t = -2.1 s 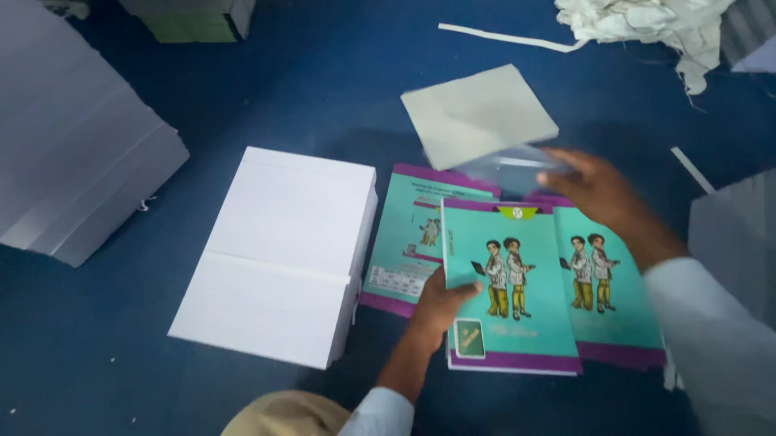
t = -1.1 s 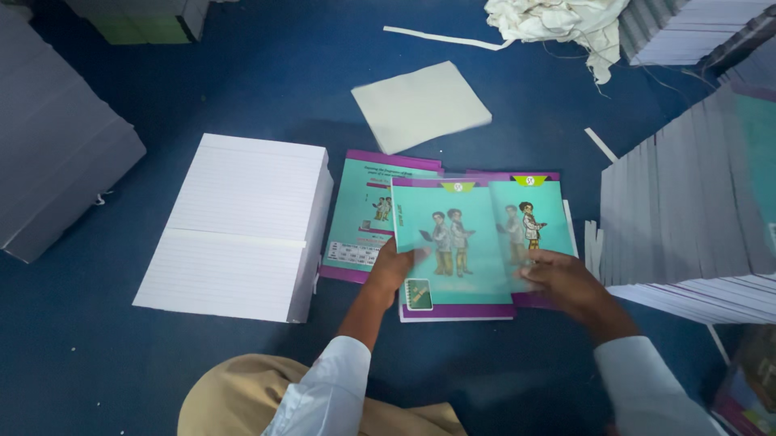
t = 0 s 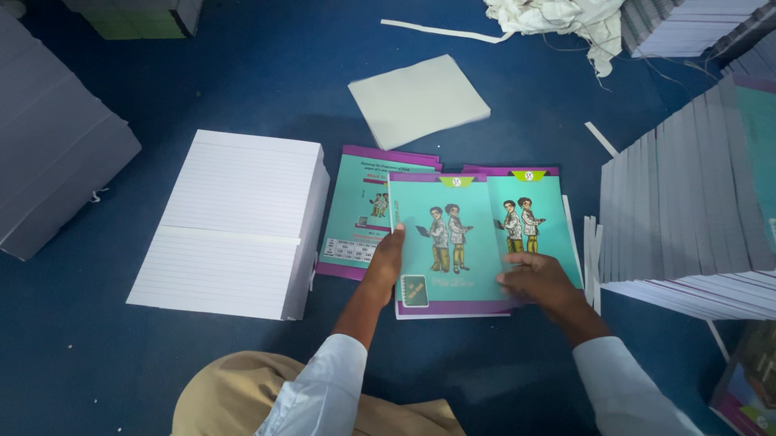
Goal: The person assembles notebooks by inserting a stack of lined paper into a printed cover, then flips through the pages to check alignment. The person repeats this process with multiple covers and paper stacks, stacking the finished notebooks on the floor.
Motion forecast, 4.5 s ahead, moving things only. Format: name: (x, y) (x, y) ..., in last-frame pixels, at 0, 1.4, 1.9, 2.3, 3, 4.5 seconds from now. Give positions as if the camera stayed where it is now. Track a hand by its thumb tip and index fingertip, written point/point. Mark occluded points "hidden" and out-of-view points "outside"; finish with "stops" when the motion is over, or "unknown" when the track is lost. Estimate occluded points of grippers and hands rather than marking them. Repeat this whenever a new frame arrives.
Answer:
teal and purple notebook: (450, 246) (452, 248) (463, 231) (482, 196) (484, 202) (484, 206)
left hand: (400, 225)/(405, 231) (415, 240)/(412, 227) (427, 231)/(422, 214) (433, 213)/(427, 186) (428, 220)/(413, 192) (431, 219)/(413, 194)
right hand: (499, 278)/(504, 261) (490, 280)/(502, 258) (495, 249)/(494, 233) (499, 227)/(512, 195) (497, 234)/(518, 207) (502, 221)/(517, 195)

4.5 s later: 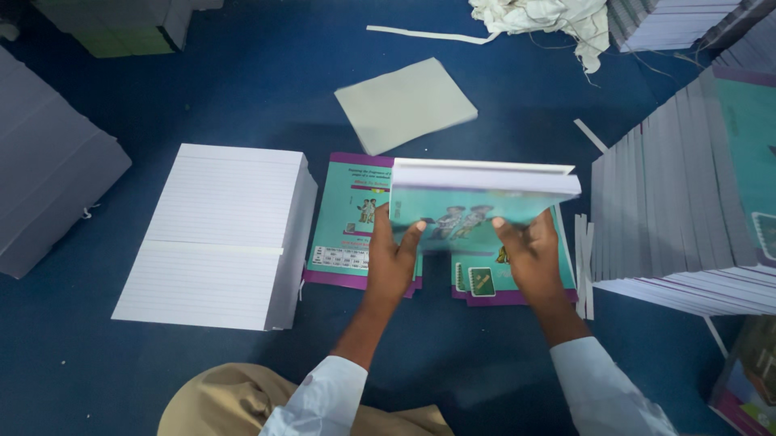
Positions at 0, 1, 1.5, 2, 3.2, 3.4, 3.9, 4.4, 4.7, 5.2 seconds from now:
right hand: (494, 222)/(508, 196) (492, 222)/(506, 198) (490, 220)/(511, 192) (530, 197)/(550, 171) (525, 201)/(551, 163) (514, 213)/(530, 196) (513, 204)/(530, 186) (506, 204)/(518, 182) stops

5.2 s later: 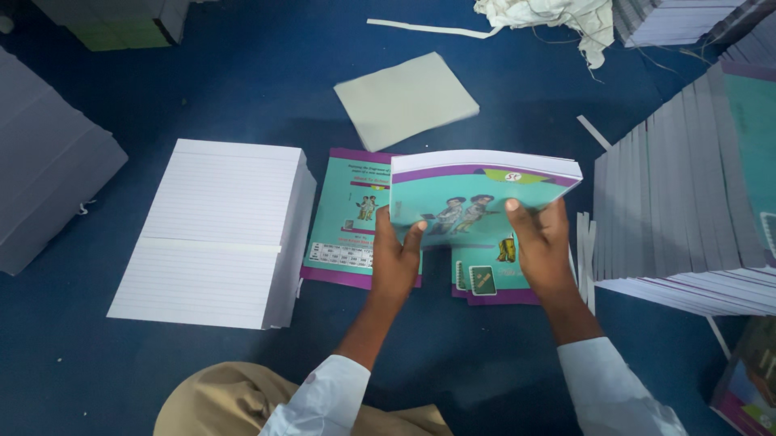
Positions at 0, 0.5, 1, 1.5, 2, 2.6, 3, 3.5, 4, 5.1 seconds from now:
teal and purple notebook: (477, 199) (474, 198) (468, 197) (465, 225) (456, 234) (440, 217) (442, 220) (462, 224) (461, 248) (469, 212)
left hand: (425, 220)/(406, 201) (422, 222)/(400, 200) (434, 223)/(419, 209) (442, 246)/(432, 229) (433, 249)/(424, 235) (425, 240)/(408, 222) (425, 241)/(410, 223) (337, 207)/(368, 199) (392, 229)/(385, 220) (394, 216)/(382, 188)
right hand: (512, 203)/(521, 182) (508, 205)/(518, 187) (504, 165)/(511, 145) (471, 175)/(476, 164) (500, 180)/(520, 163) (504, 238)/(487, 238) (487, 242)/(486, 223) (519, 238)/(508, 220) (520, 251)/(515, 232) (530, 235)/(531, 214)

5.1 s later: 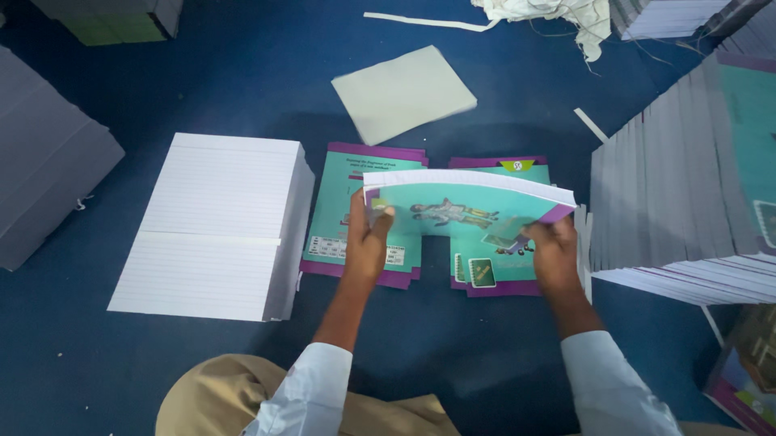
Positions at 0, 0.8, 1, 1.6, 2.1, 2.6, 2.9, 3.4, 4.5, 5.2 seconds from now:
teal and purple notebook: (467, 206) (469, 203) (469, 202) (464, 204) (465, 202) (466, 203) (465, 204) (487, 208) (577, 155) outside
left hand: (393, 210)/(380, 182) (398, 210)/(369, 177) (394, 207)/(384, 185) (391, 210)/(377, 189) (395, 207)/(383, 187) (400, 206)/(388, 187) (402, 208)/(392, 190) (380, 198)/(352, 186) (500, 187)/(491, 178) (686, 150)/(671, 150)
right hand: (528, 228)/(528, 207) (530, 226)/(536, 204) (526, 226)/(533, 201) (521, 225)/(527, 203) (544, 212)/(589, 157) (471, 195)/(459, 146) (478, 195)/(472, 186) (499, 193)/(492, 178) (631, 155)/(609, 152) outside

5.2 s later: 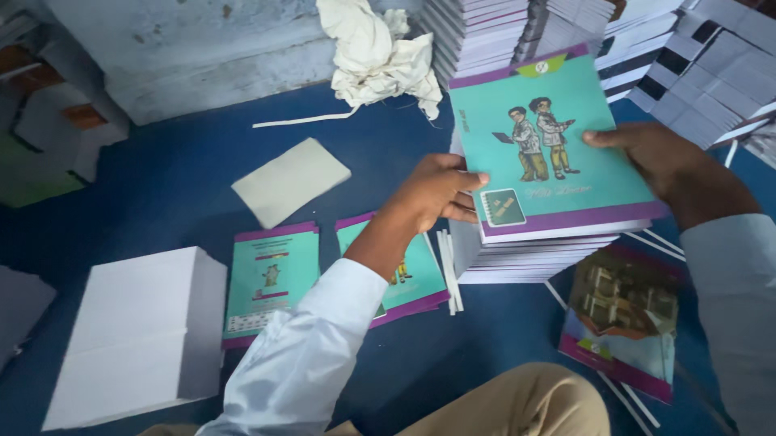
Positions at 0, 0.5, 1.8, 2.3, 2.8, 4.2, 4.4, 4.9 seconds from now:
teal and purple notebook: (548, 148) (541, 161) (535, 170) (537, 170) (535, 170) (527, 168) stops
left hand: (486, 176)/(488, 175) (486, 190)/(484, 184) (485, 193)/(484, 188) (490, 187)/(475, 203) (493, 196)/(478, 200) (354, 259)/(346, 247) (334, 283)/(324, 269) (321, 317)/(315, 303)
right hand: (585, 136)/(580, 147) (570, 153)/(566, 162) (561, 167)/(580, 172) (558, 161)/(572, 181) (559, 165)/(574, 177) (411, 213)/(412, 194) (395, 243)/(396, 227) (394, 301)/(393, 283)

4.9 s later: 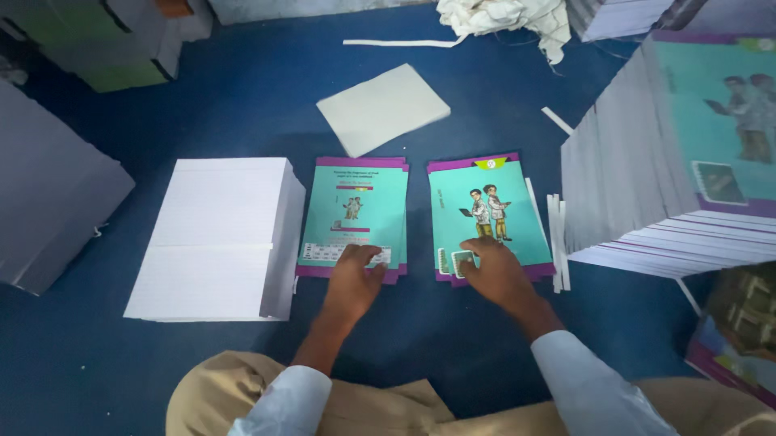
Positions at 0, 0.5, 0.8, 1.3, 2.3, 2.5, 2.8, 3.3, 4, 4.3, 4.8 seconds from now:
white paper strip: (211, 247) (211, 247) (198, 246) (197, 246) (405, 240) (475, 210) (554, 229) (556, 238) (553, 224) stops
left hand: (383, 265)/(378, 249) (302, 233)/(287, 212) (279, 251)/(261, 243) (271, 228)/(272, 218) (360, 217)/(355, 201) (364, 226)/(360, 207) (358, 227)/(355, 213) (364, 235)/(361, 221) (268, 196)/(270, 191) (267, 223)/(249, 215) (271, 251)/(246, 233)
right hand: (461, 264)/(463, 245) (463, 272)/(463, 251) (463, 272)/(463, 251) (463, 268)/(463, 247) (459, 264)/(454, 261) (503, 249)/(500, 247) (549, 267)/(552, 271) (564, 261)/(576, 270) (506, 239)/(511, 227) (501, 237)/(504, 224) (496, 237)/(501, 225)

